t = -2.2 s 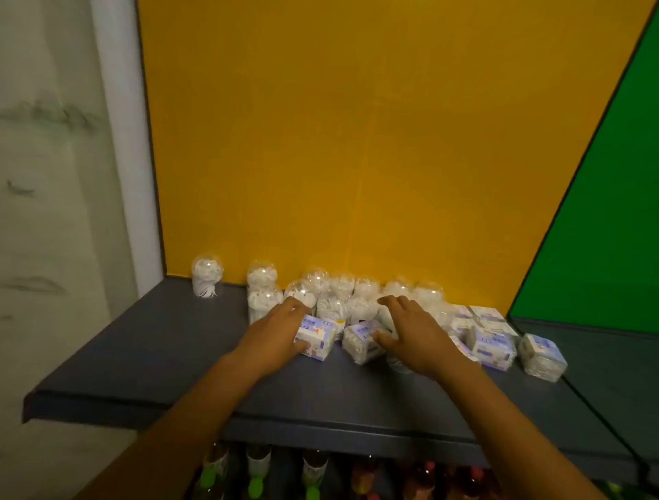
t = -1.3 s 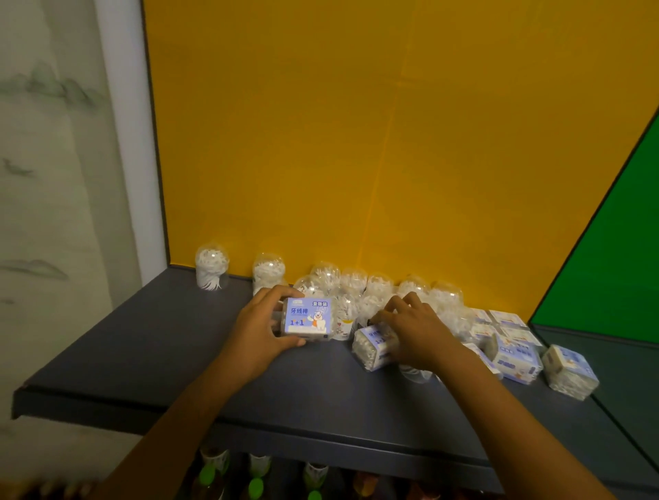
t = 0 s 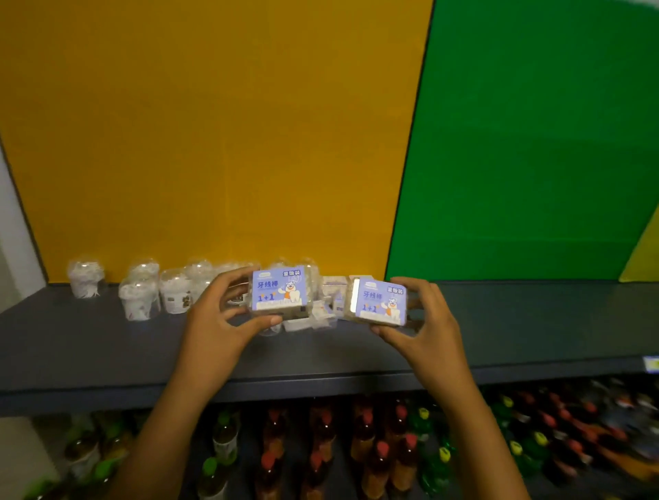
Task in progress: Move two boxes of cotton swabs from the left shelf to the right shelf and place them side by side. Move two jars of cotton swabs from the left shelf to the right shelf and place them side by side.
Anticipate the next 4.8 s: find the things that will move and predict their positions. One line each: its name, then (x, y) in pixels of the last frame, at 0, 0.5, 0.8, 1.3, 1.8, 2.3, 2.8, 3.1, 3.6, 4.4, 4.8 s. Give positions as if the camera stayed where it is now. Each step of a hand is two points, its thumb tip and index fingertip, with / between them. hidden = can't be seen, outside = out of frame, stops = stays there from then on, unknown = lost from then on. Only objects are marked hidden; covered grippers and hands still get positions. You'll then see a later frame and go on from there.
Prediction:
blue-labelled swab box: (280, 290) (400, 291) (430, 268) (429, 252) (421, 273) (420, 277) (429, 276) stops
blue-labelled swab box: (377, 301) (503, 311) (513, 285) (483, 258) (460, 259) (455, 259) (461, 262) (455, 273) (451, 276) stops
left hand: (277, 319)/(261, 270) (394, 317)/(378, 267) (427, 286)/(410, 249) (427, 265)/(414, 239) (419, 281)/(405, 260) (419, 284)/(404, 266) (420, 287)/(408, 262) (428, 285)/(411, 264) (429, 284)/(409, 267) (367, 279)/(347, 258) (269, 319)/(239, 296)
right hand: (372, 325)/(391, 284) (493, 336)/(517, 299) (504, 308)/(524, 275) (480, 276)/(492, 250) (460, 275)/(466, 252) (456, 273)/(459, 253) (461, 274)/(466, 255) (457, 283)/(458, 264) (455, 285)/(455, 268) (406, 268)/(405, 243) (329, 290)/(325, 262)

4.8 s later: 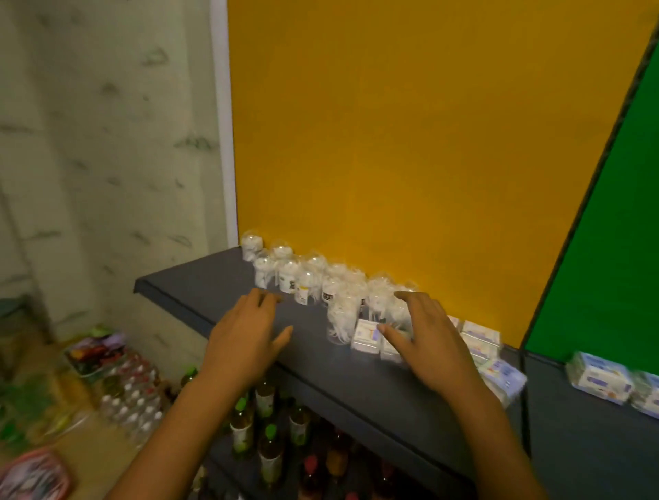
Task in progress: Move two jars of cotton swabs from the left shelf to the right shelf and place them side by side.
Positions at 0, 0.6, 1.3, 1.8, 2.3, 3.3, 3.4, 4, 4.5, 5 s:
clear swab jar with bear label: (251, 246) (251, 246) (251, 246) (251, 246) (253, 244) (251, 228) (249, 226) (239, 211) (256, 218) (307, 273)
clear swab jar with bear label: (281, 254) (281, 254) (281, 254) (281, 254) (281, 254) (280, 255) (282, 256) (286, 226) (319, 242) (407, 336)
left hand: (296, 321)/(283, 289) (226, 276)/(215, 253) (225, 238)/(220, 223) (236, 241)/(234, 226) (254, 253)/(251, 239) (245, 230)/(257, 229) (244, 229)/(256, 228) (236, 217)/(245, 209) (251, 233)/(264, 218) (294, 282)/(318, 273)
right hand: (380, 320)/(394, 287) (289, 267)/(302, 244) (261, 232)/(272, 215) (262, 231)/(275, 222) (268, 227)/(280, 227) (267, 242)/(283, 234) (268, 247)/(285, 234) (270, 223)/(291, 207) (296, 238)/(324, 217) (374, 333)/(413, 302)

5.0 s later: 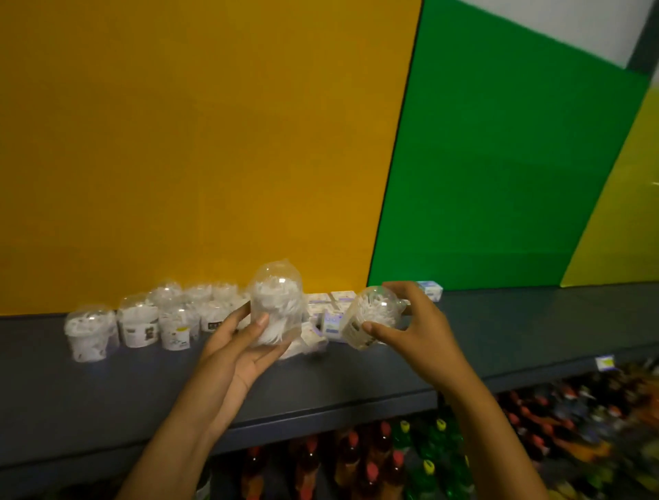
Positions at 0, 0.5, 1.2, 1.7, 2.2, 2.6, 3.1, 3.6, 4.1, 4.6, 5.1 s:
clear swab jar with bear label: (277, 302) (401, 301) (462, 271) (478, 263) (483, 272) (474, 281) stops
clear swab jar with bear label: (371, 316) (476, 319) (514, 283) (520, 269) (507, 274) (503, 272) (502, 273) (491, 282) (497, 281) stops
left hand: (268, 318)/(274, 299) (414, 318)/(391, 288) (468, 281)/(453, 260) (490, 272)/(469, 256) (496, 280)/(474, 264) (489, 287)/(463, 276) (489, 288)/(459, 276) (483, 288)/(465, 278) (489, 288)/(473, 274) (480, 294)/(461, 277) (467, 365)/(438, 345)
right hand: (365, 325)/(381, 288) (476, 325)/(490, 293) (515, 285)/(525, 262) (526, 272)/(529, 251) (511, 275)/(514, 258) (505, 273)/(509, 257) (504, 274)/(506, 259) (495, 283)/(494, 268) (500, 280)/(500, 262) (493, 286)/(486, 266) (476, 337)/(457, 307)

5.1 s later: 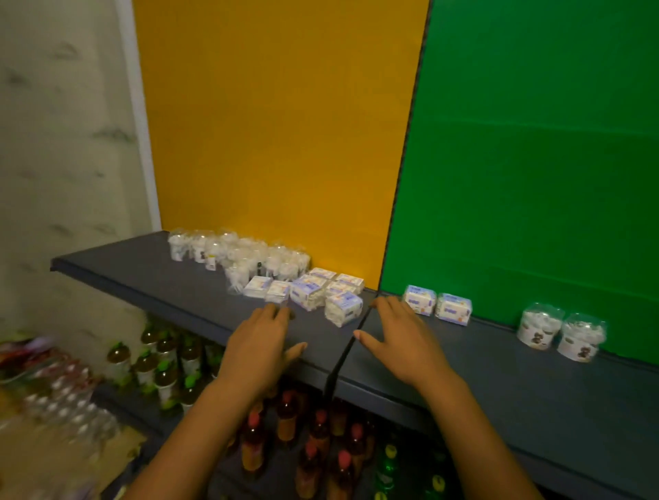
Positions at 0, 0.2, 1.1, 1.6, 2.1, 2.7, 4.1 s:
clear swab jar with black label: (238, 276) (238, 276) (238, 276) (238, 276) (241, 258) (233, 240) (358, 283)
clear swab jar with colourful label: (298, 264) (298, 264) (298, 264) hidden hidden (300, 251) (448, 313)
left hand: (310, 337)/(297, 309) (262, 333)/(248, 304) (237, 276)/(227, 258) (242, 272)/(237, 250) (246, 260)/(235, 236) (239, 238)/(228, 219) (363, 281)/(365, 261)
right hand: (355, 326)/(370, 297) (312, 322)/(327, 295) (277, 271)/(285, 254) (273, 259)/(283, 245) (283, 257)/(291, 246) (285, 248)/(303, 242) (440, 300)/(458, 283)

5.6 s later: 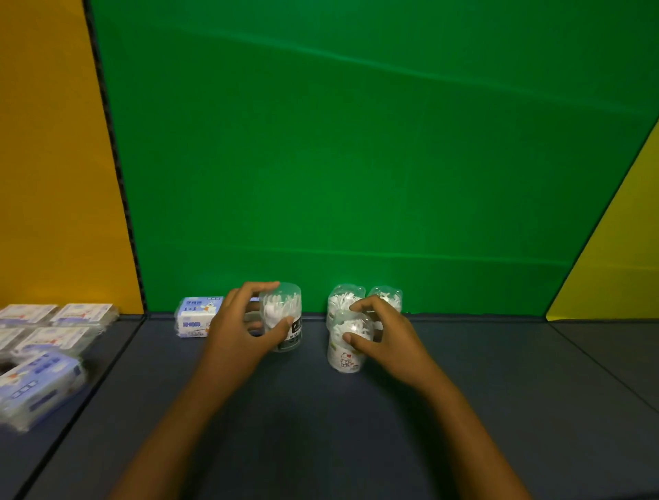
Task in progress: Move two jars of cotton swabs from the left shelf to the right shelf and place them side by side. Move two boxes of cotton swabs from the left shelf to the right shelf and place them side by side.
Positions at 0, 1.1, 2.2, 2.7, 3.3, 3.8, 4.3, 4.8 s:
clear swab jar with black label: (280, 316) (455, 311) (451, 312) stops
left hand: (287, 321)/(278, 286) (464, 318)/(460, 287) (456, 318)/(454, 288) (453, 306)/(440, 281) (274, 398)/(229, 357) outside outside outside
right hand: (347, 335)/(354, 311) (502, 327)/(500, 309) (485, 311)/(483, 302) (484, 299)/(482, 281) (363, 358)/(363, 309) (63, 473)/(105, 373) outside outside

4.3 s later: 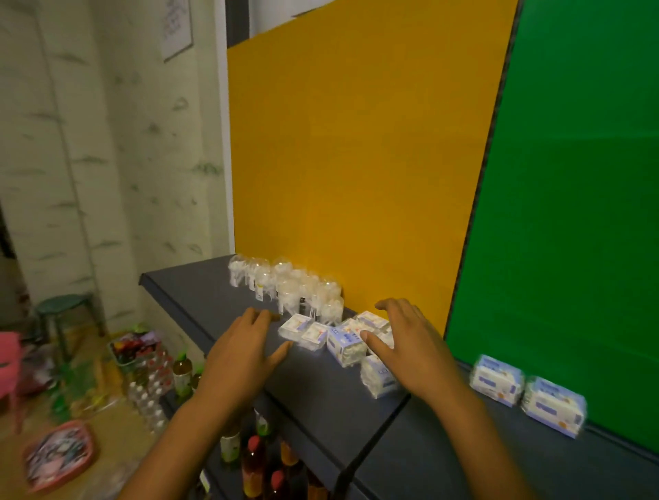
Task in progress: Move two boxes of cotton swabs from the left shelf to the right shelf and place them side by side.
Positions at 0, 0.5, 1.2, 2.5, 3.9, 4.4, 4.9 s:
blue-labelled swab box: (346, 344) (346, 344) (346, 344) (336, 295) (376, 319) (468, 366) (492, 399)
flat white-labelled swab box: (389, 345) (389, 345) (389, 345) (386, 346) (463, 360) (567, 391) (579, 398)
left hand: (294, 337)/(281, 310) (313, 321)/(309, 301) (346, 347)/(340, 327) (327, 301)/(325, 285) (358, 299)/(365, 295) (454, 337)/(455, 338) (475, 366)/(471, 375)
right hand: (362, 328)/(374, 301) (361, 312)/(373, 296) (374, 334)/(393, 326) (384, 340)/(395, 331) (459, 378)/(473, 342) (568, 417)/(579, 371) (579, 419)/(593, 380)

